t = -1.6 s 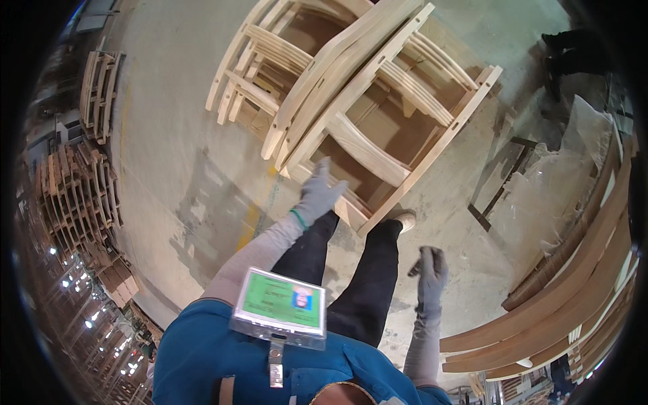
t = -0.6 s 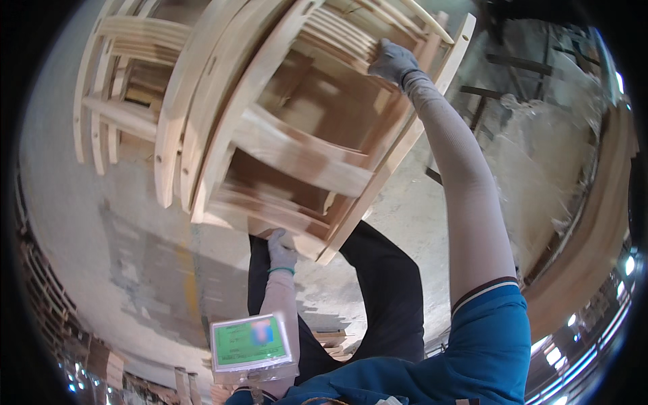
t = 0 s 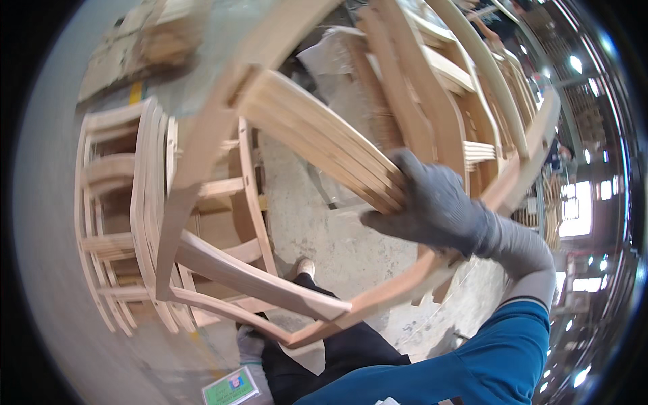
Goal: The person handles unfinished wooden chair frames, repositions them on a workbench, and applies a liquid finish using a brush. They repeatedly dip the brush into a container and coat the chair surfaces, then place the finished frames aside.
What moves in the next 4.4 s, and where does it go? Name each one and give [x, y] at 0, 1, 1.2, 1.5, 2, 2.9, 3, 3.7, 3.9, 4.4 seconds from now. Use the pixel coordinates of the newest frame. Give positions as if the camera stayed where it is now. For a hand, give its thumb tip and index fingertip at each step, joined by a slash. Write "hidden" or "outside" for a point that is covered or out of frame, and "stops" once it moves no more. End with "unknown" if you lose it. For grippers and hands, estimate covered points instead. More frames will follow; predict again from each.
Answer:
wooden chair back frame: [329, 187] [469, 133] [468, 124] [483, 128] [411, 46] stops
wooden chair back frame: [215, 208] [215, 208] [215, 208] [215, 208] [215, 208] [213, 233] [214, 233] [243, 204] [272, 173] [432, 184]
left hand: [248, 325]/[246, 315] [524, 149]/[475, 110] [387, 194]/[357, 152] [263, 277]/[261, 253] [195, 304]/[203, 301] [227, 311]/[231, 324] [228, 309]/[228, 317] [234, 315]/[243, 312] [222, 306]/[231, 300] [114, 208]/[158, 187]
right hand: [372, 223]/[387, 173] [497, 145]/[487, 147] [493, 133]/[481, 137] [495, 152]/[492, 142] [457, 140]/[487, 128] [230, 192]/[216, 168] [222, 192]/[209, 170] [232, 172]/[229, 150] [287, 168]/[287, 120] [508, 209]/[509, 202]

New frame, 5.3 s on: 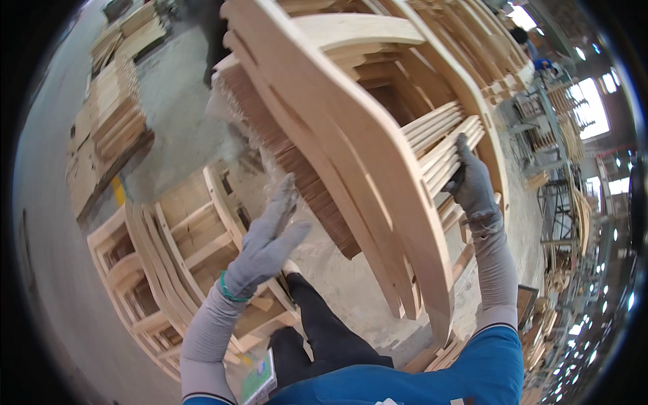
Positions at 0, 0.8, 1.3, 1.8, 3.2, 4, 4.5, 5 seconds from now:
wooden chair back frame: [400, 132] [386, 70] [386, 70] [386, 70] [386, 70] [386, 70] [386, 70] hidden
wooden chair back frame: [218, 261] [218, 261] [225, 269] [226, 264] outside [419, 285] [426, 194] [401, 82]
left hand: [302, 227]/[287, 184] [237, 295]/[233, 292] [233, 306]/[237, 310] [231, 302]/[232, 300] unknown
right hand: [463, 135]/[442, 150] [364, 88]/[359, 60] unknown

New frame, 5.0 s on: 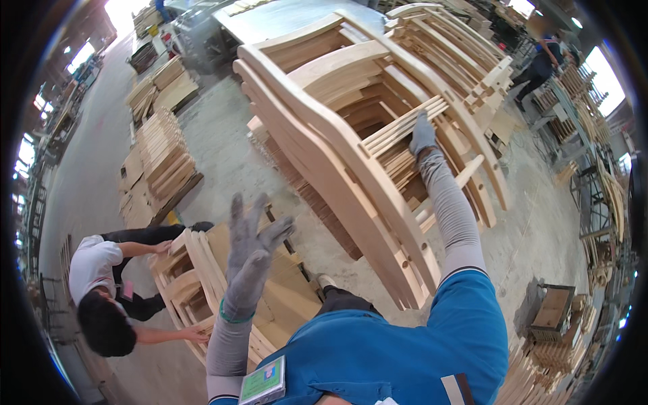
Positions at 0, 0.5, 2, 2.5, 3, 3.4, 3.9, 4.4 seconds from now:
wooden chair back frame: [377, 122] [386, 135] [386, 135] [386, 135] [386, 135] [386, 135] [386, 135] hidden
left hand: [259, 249]/[238, 194] [268, 358]/[251, 348] [377, 378]/[356, 366] [490, 316]/[482, 298] [526, 242]/[522, 225] [531, 154]/[525, 140] [503, 109]/[499, 104] [433, 120]/[425, 123]
right hand: [424, 105]/[413, 116] [367, 187]/[372, 173] [437, 338]/[441, 322] [506, 319]/[508, 309] [518, 280]/[517, 274] [536, 233]/[535, 230] [533, 167]/[531, 165] [534, 77]/[530, 72]

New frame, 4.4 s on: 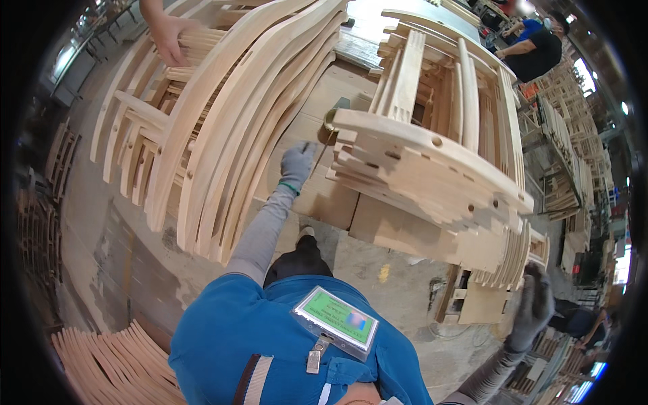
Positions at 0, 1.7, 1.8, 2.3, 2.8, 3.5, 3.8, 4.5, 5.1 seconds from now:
glue cup with metal blade: [329, 130] [329, 131] [334, 118] [340, 54] [447, 128] [408, 106] [350, 90] [336, 90] [414, 113]
thin wooden brush: [318, 159] [568, 189] [565, 192] [549, 191] [548, 162] [475, 104] [496, 112] [467, 101] [511, 123]
left hand: [314, 144]/[310, 141] [330, 113]/[329, 119] [326, 100]/[328, 103] [332, 27]/[380, 33] [451, 87]/[472, 101] [389, 56]/[429, 75] [325, 54]/[370, 64] [372, 115]/[333, 57] [395, 61]/[433, 79]
right hand: [529, 282]/[535, 266] [579, 191]/[578, 179] [572, 196]/[573, 183] [561, 197]/[562, 192] [548, 163]/[552, 155] [507, 100]/[491, 97] [492, 102]/[489, 105] [456, 112]/[466, 115] [500, 124]/[505, 113]

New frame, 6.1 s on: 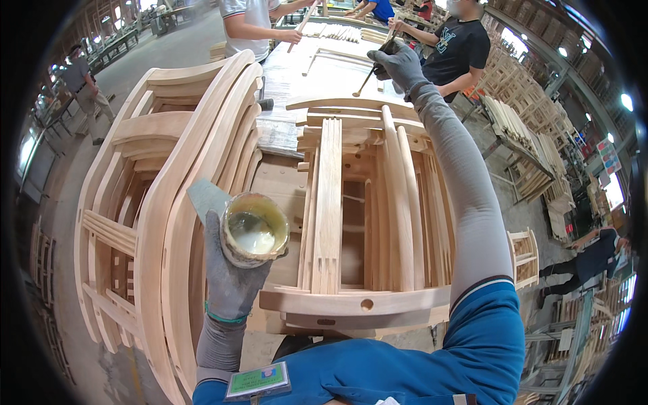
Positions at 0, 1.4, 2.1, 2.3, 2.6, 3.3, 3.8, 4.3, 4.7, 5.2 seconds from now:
glue cup with metal blade: [253, 229] [317, 237] [477, 306] [482, 306] [479, 304] [460, 259] [437, 252] [429, 254] [427, 256] [433, 255]
thin wooden brush: [377, 63] [471, 224] [538, 320] [507, 329] [510, 336] [509, 266] [474, 95] [452, 88] [447, 85] [448, 81]
left hand: [209, 219]/[244, 201] [248, 221]/[308, 199] [465, 311]/[472, 259] [469, 316]/[477, 262] [461, 310]/[474, 254] [431, 252]/[453, 229] [408, 247]/[426, 226] [401, 251]/[414, 228] [399, 252]/[407, 227] [407, 254]/[415, 227]
right hand: [369, 51]/[373, 53] [498, 223]/[502, 198] [524, 325]/[538, 318] [500, 340]/[513, 335] [504, 346]/[518, 339] [526, 268]/[523, 256] [471, 86]/[471, 91] [446, 80]/[445, 85] [440, 77]/[443, 78] [440, 79]/[443, 83]

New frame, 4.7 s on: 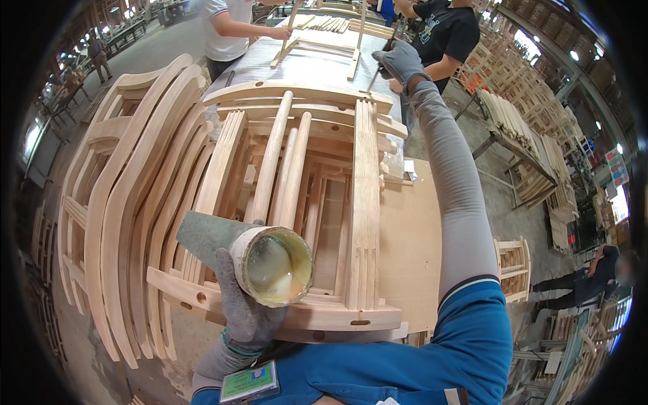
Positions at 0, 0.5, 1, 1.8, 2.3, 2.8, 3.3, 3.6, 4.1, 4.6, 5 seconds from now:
glue cup with metal blade: [271, 265] [272, 265] [267, 265] [274, 267] [266, 270] [280, 262] [271, 266] [278, 265] [297, 281] [296, 320] [298, 326]
thin wooden brush: [383, 61] [384, 57] [399, 83] [387, 278] [373, 332] [438, 98] [404, 86] [445, 91] [397, 346] [355, 383] [365, 396]
left hand: [215, 252]/[255, 228] [218, 256]/[258, 229] [215, 257]/[248, 231] [217, 261]/[259, 227] [283, 288]/[212, 259] [225, 253]/[269, 228] [272, 274]/[246, 229] [262, 276]/[248, 228] [239, 270]/[284, 240] [225, 308]/[285, 267] [233, 307]/[286, 282]
right hand: [370, 52]/[379, 54] [369, 54]/[380, 60] [395, 69]/[396, 76] [357, 280]/[369, 267] [374, 338]/[383, 340] [442, 85]/[437, 88] [398, 76]/[397, 80] [437, 82]/[436, 80] [400, 353]/[420, 348] [348, 390]/[362, 395] [366, 402]/outside

